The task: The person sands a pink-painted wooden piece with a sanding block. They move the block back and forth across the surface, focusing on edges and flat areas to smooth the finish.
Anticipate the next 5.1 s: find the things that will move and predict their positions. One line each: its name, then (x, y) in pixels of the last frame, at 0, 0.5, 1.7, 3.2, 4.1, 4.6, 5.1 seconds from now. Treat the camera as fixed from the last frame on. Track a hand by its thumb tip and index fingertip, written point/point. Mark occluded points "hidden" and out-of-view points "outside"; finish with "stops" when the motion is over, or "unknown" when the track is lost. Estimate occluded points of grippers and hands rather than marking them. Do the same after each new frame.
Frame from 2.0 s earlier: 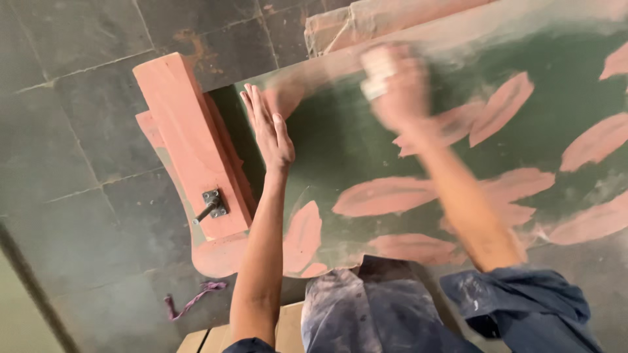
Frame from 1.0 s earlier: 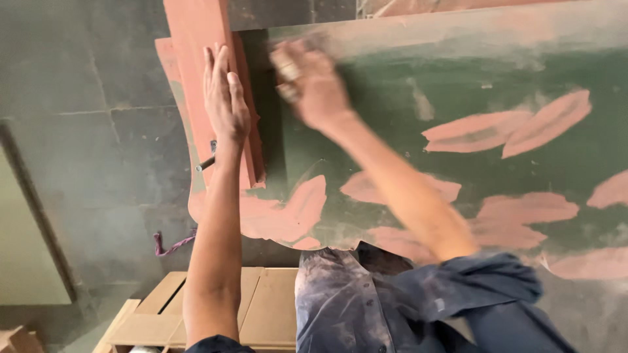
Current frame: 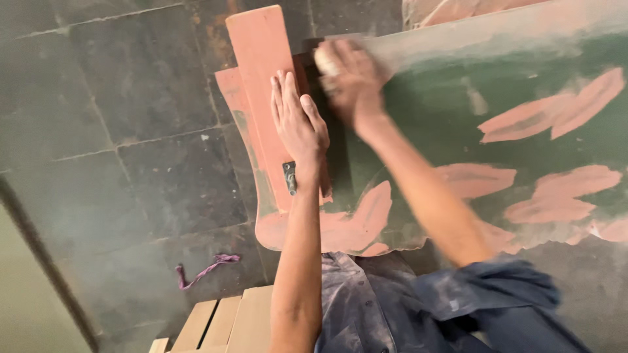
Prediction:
small grey sanding block: (339, 55) (391, 65) (312, 63) (314, 40) (335, 152) (338, 171) (347, 202)
left hand: (303, 96)/(286, 73) (301, 99)/(291, 75) (310, 257)/(301, 223) (294, 99)/(289, 70) (294, 97)/(289, 68) (295, 98)/(290, 76) (294, 99)/(292, 83)
right hand: (342, 67)/(341, 32) (379, 88)/(384, 52) (324, 101)/(307, 69) (322, 71)/(304, 41) (340, 183)/(326, 153) (345, 210)/(335, 182) (348, 223)/(337, 195)

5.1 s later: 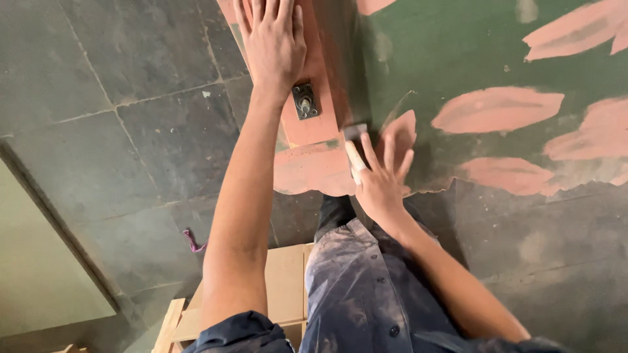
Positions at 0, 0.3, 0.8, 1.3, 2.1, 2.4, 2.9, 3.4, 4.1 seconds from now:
small grey sanding block: (358, 140) (353, 133) (351, 126) (340, 78) (331, 31) outside (352, 137) (348, 117) (352, 133)
left hand: (295, 8)/outside (296, 5)/outside (295, 4)/outside outside (292, 7)/outside (290, 9)/outside (291, 10)/outside (290, 9)/outside (281, 11)/outside
right hand: (359, 164)/(346, 132) (348, 155)/(344, 127) (351, 150)/(341, 119) (346, 118)/(334, 83) (339, 69)/(320, 27) (327, 27)/outside (351, 167)/(342, 137) (342, 148)/(342, 114) (351, 155)/(352, 133)

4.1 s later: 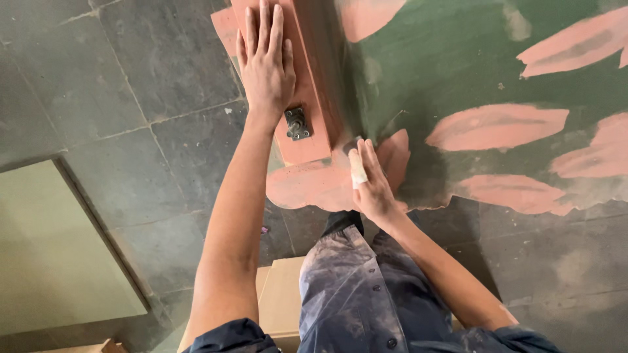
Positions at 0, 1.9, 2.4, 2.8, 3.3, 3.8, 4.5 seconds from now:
small grey sanding block: (355, 150) hidden hidden hidden outside outside (337, 119)
left hand: (284, 41)/(276, 8) (292, 66)/(287, 22) (296, 68)/(291, 24) (297, 70)/(288, 25) (293, 59)/(287, 17) (299, 53)/(289, 12) (295, 44)/(286, 9)
right hand: (355, 171)/(354, 150) (310, 16)/outside outside unknown

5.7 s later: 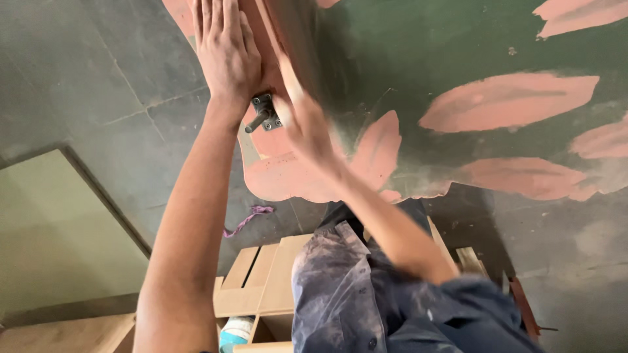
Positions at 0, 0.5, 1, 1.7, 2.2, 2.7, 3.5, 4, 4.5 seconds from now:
small grey sanding block: (281, 78) (323, 136) outside outside outside (354, 119) (265, 87) (259, 80) (260, 73)
left hand: (239, 16)/outside (236, 21)/outside (240, 29)/outside (265, 29)/outside outside (274, 145)/(276, 124) (269, 90)/(252, 66) (261, 85)/(245, 54) (263, 84)/(245, 50)
right hand: (289, 111)/(288, 72) (328, 156)/(329, 134) outside outside outside (365, 122)/(362, 78) (289, 32)/outside (336, 57)/(340, 16) (338, 59)/(344, 20)

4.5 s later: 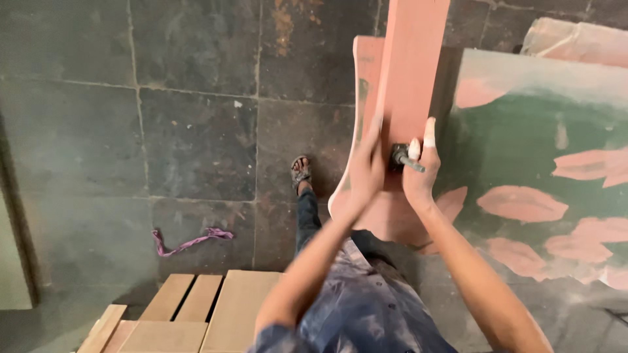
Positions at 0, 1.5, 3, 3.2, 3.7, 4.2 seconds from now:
small grey sanding block: (379, 129) (379, 232) (380, 138) (394, 64) (396, 38) (401, 28)
left hand: (375, 138)/(377, 110) (371, 247)/(372, 221) (383, 146)/(381, 120) (394, 92)/(391, 64) (396, 70)/(395, 40) (397, 63)/(396, 35)
right hand: (418, 140)/(434, 118) (424, 135)/(440, 114) (421, 97)/(437, 64) (420, 99)/(437, 69) stops

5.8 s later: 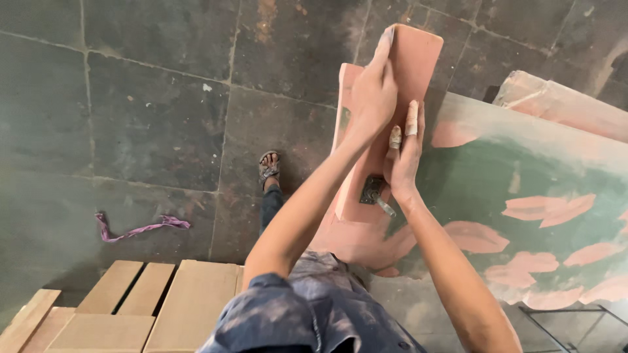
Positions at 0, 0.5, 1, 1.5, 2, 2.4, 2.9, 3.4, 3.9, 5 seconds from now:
small grey sanding block: (390, 37) (396, 14) (397, 23) (386, 71) (402, 20) (410, 11) (408, 38) (405, 39) (391, 89) (408, 34)
left hand: (388, 48)/(387, 19) (398, 51)/(387, 20) (400, 65)/(390, 26) (397, 83)/(392, 44) (402, 61)/(396, 26) (405, 52)/(402, 13) (398, 85)/(398, 49) (399, 86)/(400, 52) (399, 98)/(398, 63) (400, 83)/(400, 48)
right hand: (398, 127)/(414, 103) (399, 127)/(416, 103) (402, 127)/(419, 103) (404, 128)/(421, 103) (407, 127)/(425, 103) (410, 129)/(428, 103) (412, 130)/(431, 104) (412, 134)/(431, 108) stops

